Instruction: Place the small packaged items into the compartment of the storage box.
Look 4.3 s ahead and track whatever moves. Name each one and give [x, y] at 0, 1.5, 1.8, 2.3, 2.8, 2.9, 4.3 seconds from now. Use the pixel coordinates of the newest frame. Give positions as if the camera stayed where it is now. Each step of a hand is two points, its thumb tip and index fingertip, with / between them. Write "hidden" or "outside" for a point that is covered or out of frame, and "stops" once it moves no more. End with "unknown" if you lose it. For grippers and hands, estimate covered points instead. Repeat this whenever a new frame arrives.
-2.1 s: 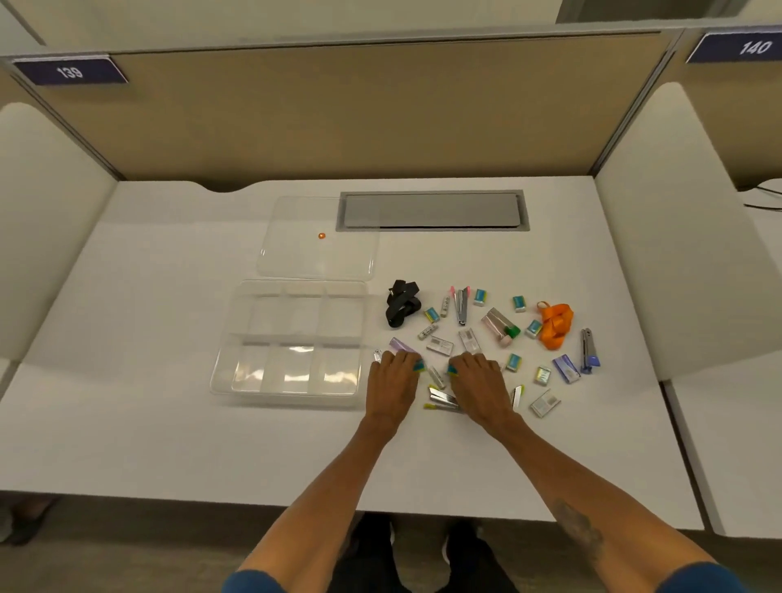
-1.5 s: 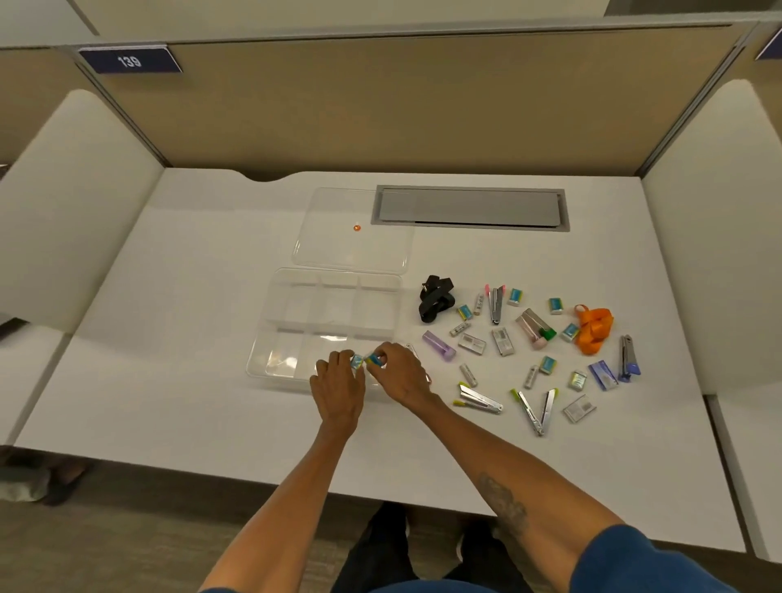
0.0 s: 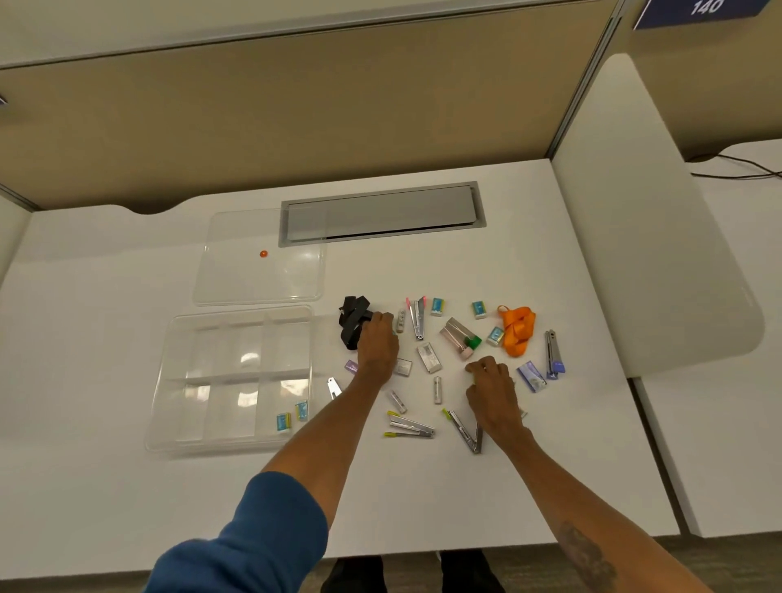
small teal and yellow packet: [507, 387] [507, 387] [506, 390] [504, 395] [501, 385] [495, 376] [297, 411]
small teal and yellow packet: [495, 335] [495, 335] [495, 335] [495, 335] [503, 336] [493, 332] [275, 402]
left hand: [386, 330]/[389, 317] [306, 386]/[308, 369] [395, 378]/[399, 360] [491, 356]/[491, 330] [498, 336]/[501, 324] [496, 337]/[492, 322] [353, 357]/[352, 344]
right hand: [480, 385]/[472, 366] [361, 379]/[360, 364] [461, 378]/[462, 362] [500, 395]/[501, 374] [499, 390]/[506, 371] [493, 380]/[500, 365] [414, 336]/[410, 322]

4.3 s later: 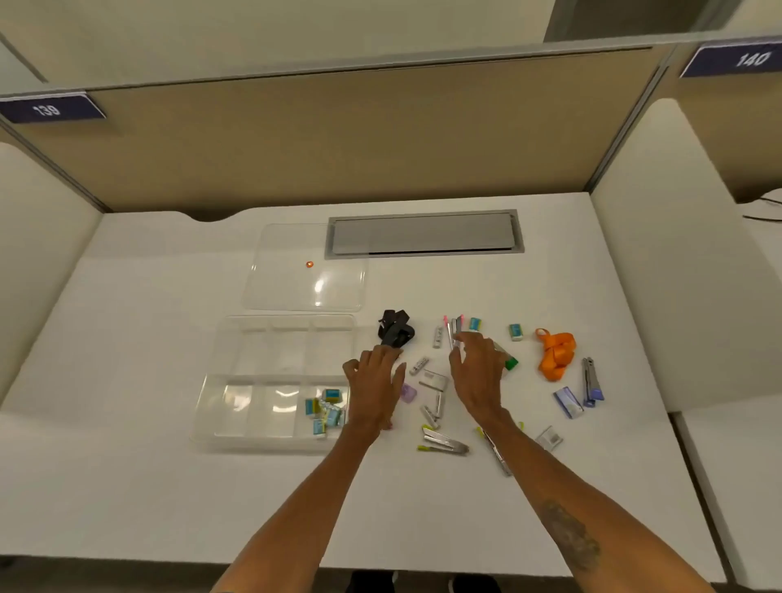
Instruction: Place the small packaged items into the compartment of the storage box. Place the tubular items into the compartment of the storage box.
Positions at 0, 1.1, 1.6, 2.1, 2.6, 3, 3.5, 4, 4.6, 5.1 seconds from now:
small teal and yellow packet: [474, 324] [486, 327] [383, 350] [321, 404] hidden hidden hidden hidden hidden hidden
small teal and yellow packet: [516, 331] hidden [403, 346] [334, 394] hidden hidden hidden hidden hidden hidden
purple tube: [407, 393] [407, 393] [407, 393] [407, 393] [407, 393] [412, 392] [417, 378] [330, 338] [331, 342] [328, 354]
clear tube with pink cap: [494, 358] [494, 358] [494, 358] [494, 358] [494, 358] [494, 358] [482, 360] [366, 327] [339, 340] [344, 348]
left hand: [399, 365]/[398, 352] [484, 323]/[489, 309] [387, 361]/[384, 341] [313, 419]/[314, 395] [398, 416]/[410, 377] [398, 412]/[415, 381] [415, 381]/[418, 370] [331, 335]/[323, 322] [325, 343]/[318, 330] [370, 350]/[373, 336]
right hand: [459, 350]/[456, 336] [532, 332]/[520, 324] [400, 354]/[404, 338] [339, 406]/[338, 390] [464, 362]/[463, 350] [491, 357]/[494, 344] [489, 370]/[492, 353] [364, 337]/[368, 316] [332, 341]/[340, 330] [478, 359]/[480, 339]

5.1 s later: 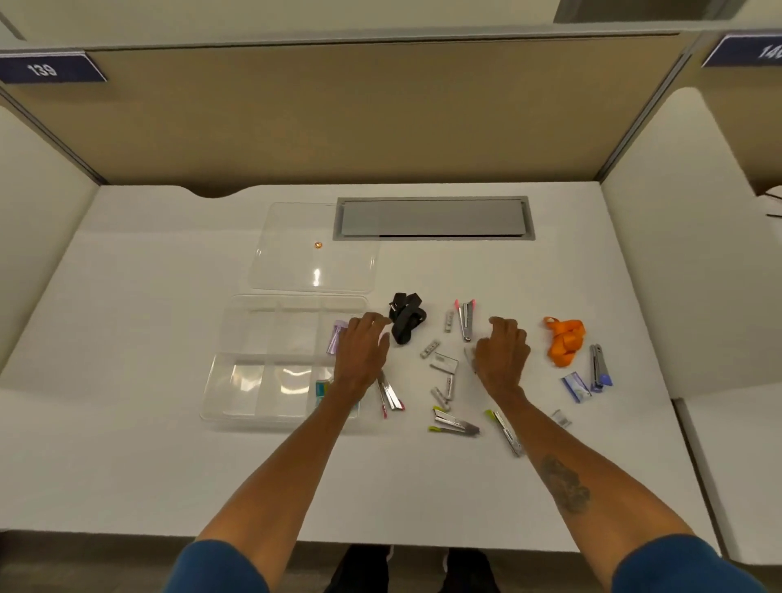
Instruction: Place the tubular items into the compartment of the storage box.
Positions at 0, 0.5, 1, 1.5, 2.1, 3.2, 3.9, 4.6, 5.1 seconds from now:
clear tube with green cap: [511, 342] [509, 347] [509, 350] [472, 310] [350, 337] stops
flat white and blue packet: [479, 360] [479, 360] [470, 354] [460, 347] [299, 335] stops
flat white and blue packet: [444, 363] [444, 363] [444, 363] [444, 363] [444, 363] [444, 363] [440, 345] [294, 330] [284, 335]
flat grey packet: [561, 419] [561, 419] [561, 419] [561, 419] [561, 419] [541, 409] [534, 395] [332, 329] [305, 331]
left hand: [384, 334]/[387, 321] [461, 368]/[458, 346] [489, 373]/[487, 353] [464, 355]/[459, 336] [302, 342]/[298, 317] [434, 374]/[446, 353] [440, 355]/[436, 338] [292, 339]/[283, 332] [281, 337]/[273, 331]
right hand: [491, 344]/[493, 326] [518, 363]/[519, 350] [508, 362]/[518, 350] [468, 320]/[480, 308] [345, 341]/[351, 334] [547, 418]/[551, 403] [530, 399]/[543, 378] [323, 342]/[323, 315] [300, 337]/[302, 317]

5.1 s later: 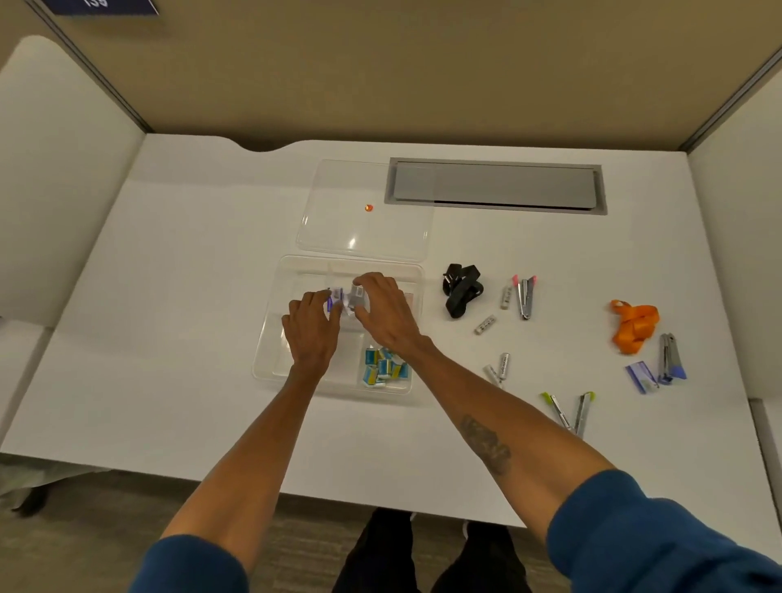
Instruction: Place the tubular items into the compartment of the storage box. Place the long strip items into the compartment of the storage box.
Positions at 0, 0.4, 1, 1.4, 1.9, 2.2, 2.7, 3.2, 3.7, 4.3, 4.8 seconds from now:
small white cylindrical item: [491, 375] hidden hidden hidden [478, 326] [368, 322] [349, 343] [332, 362] stops
small white cylindrical item: [503, 366] [504, 365] [504, 365] [508, 362] [487, 324] [385, 321] [366, 341] [348, 360] [348, 360] [348, 360] hidden
small white cylindrical item: [485, 324] [485, 324] [485, 324] [485, 324] [485, 324] [485, 324] [485, 324] hidden hidden [482, 315] [356, 320]
small white cylindrical item: [506, 296] [506, 296] [506, 296] [506, 296] [506, 296] [506, 296] [506, 296] hidden hidden [499, 309] [387, 315]
left hand: [335, 302]/[326, 296] [419, 325]/[417, 315] [508, 378]/[495, 372] [504, 373]/[500, 360] [480, 336]/[475, 318] [377, 330]/[363, 312] [331, 362]/[325, 351] [439, 321]/[441, 310] [493, 324]/[495, 310] [484, 315]/[483, 303] [361, 325]/[360, 311]
right hand: [356, 304]/[359, 283] [465, 323]/[462, 305] [512, 369]/[519, 363] [515, 364]/[521, 368] [491, 335]/[490, 329] [392, 332]/[390, 326] [349, 356]/[348, 351] [489, 308]/[487, 296] [522, 308]/[507, 291] [510, 309]/[506, 304] [387, 318]/[389, 312]

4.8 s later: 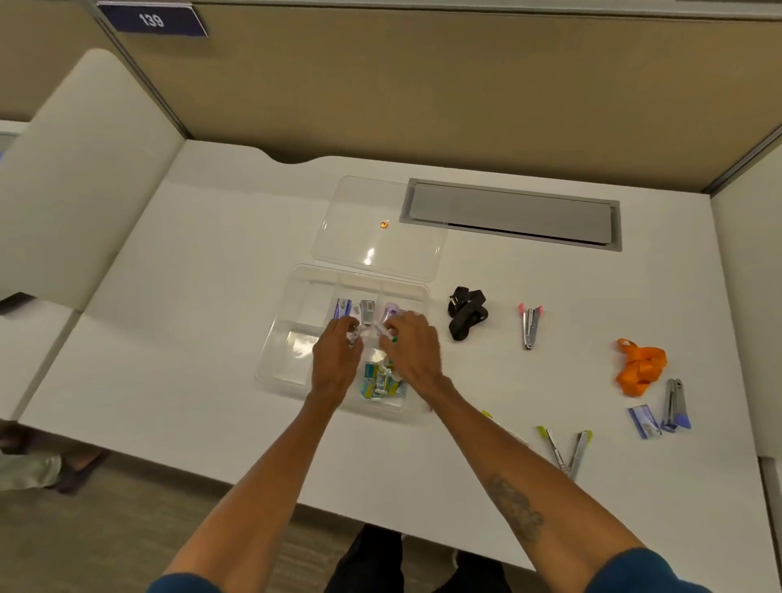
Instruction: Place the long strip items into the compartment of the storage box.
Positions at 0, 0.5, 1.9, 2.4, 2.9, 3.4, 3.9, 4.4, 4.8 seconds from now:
small white cylindrical item: [356, 333] hidden [337, 358] stops
small white cylindrical item: [385, 331] hidden [349, 366] stops
nail clipper with pink tips: [432, 384] [432, 384] [437, 374] [425, 333] [312, 293] [313, 295] [313, 289] [303, 303] [303, 303]
nail clipper with lime tips: [500, 433] [500, 433] [488, 425] [475, 359] [359, 304] [326, 288] [318, 293] [318, 305] [318, 305]
left hand: [359, 339]/[359, 325] [335, 354]/[336, 344] [446, 401]/[447, 380] [433, 348]/[426, 334] [313, 303]/[311, 294] [303, 301]/[306, 292] [308, 302]/[308, 300] [365, 305]/[366, 290] [473, 356]/[477, 346]
right hand: [384, 334]/[386, 328] [346, 355]/[346, 347] [493, 437]/[493, 420] [467, 370]/[476, 356] [351, 299]/[368, 291] [308, 285]/[324, 280] [312, 289]/[321, 280] [403, 311]/[403, 301] [541, 403]/[552, 390]

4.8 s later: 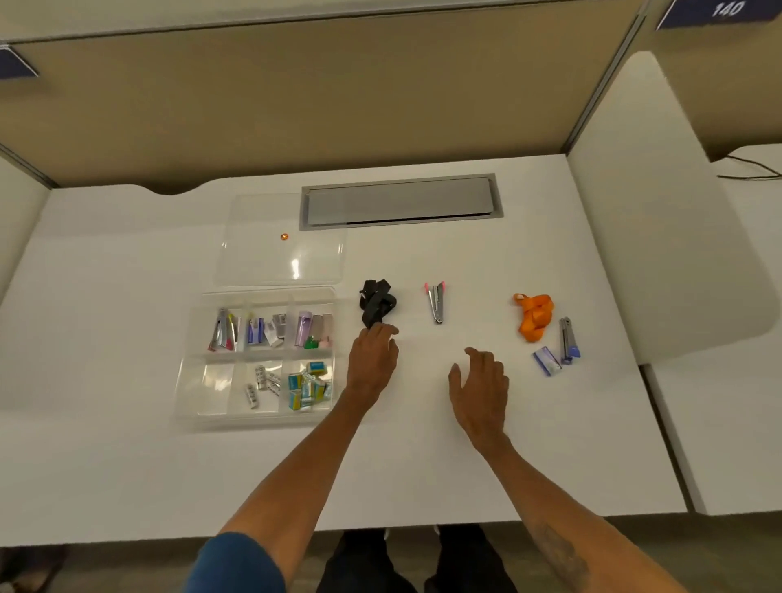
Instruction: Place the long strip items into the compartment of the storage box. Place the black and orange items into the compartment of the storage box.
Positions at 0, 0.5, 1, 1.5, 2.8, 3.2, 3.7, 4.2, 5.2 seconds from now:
nail clipper with pink tips: [436, 302] [437, 299] [447, 302] [302, 278] [221, 322] [224, 331] stops
nail clipper with lime tips: [484, 402] [474, 398] [483, 362] [357, 285] [220, 321] [235, 327] stops
left hand: [390, 342]/[393, 331] [458, 307]/[432, 286] [454, 310]/[444, 285] [308, 278]/[285, 259] [210, 333]/[206, 323] [204, 332]/[201, 313] [284, 310]/[282, 291] [446, 331]/[446, 316] [553, 372]/[555, 358]
right hand: [457, 368]/[466, 355] [476, 397]/[488, 377] [479, 357]/[486, 340] [342, 287]/[362, 270] [217, 323]/[216, 310] [241, 306]/[229, 296] [342, 305]/[334, 294] [524, 323]/[516, 310] [570, 359]/[585, 345]

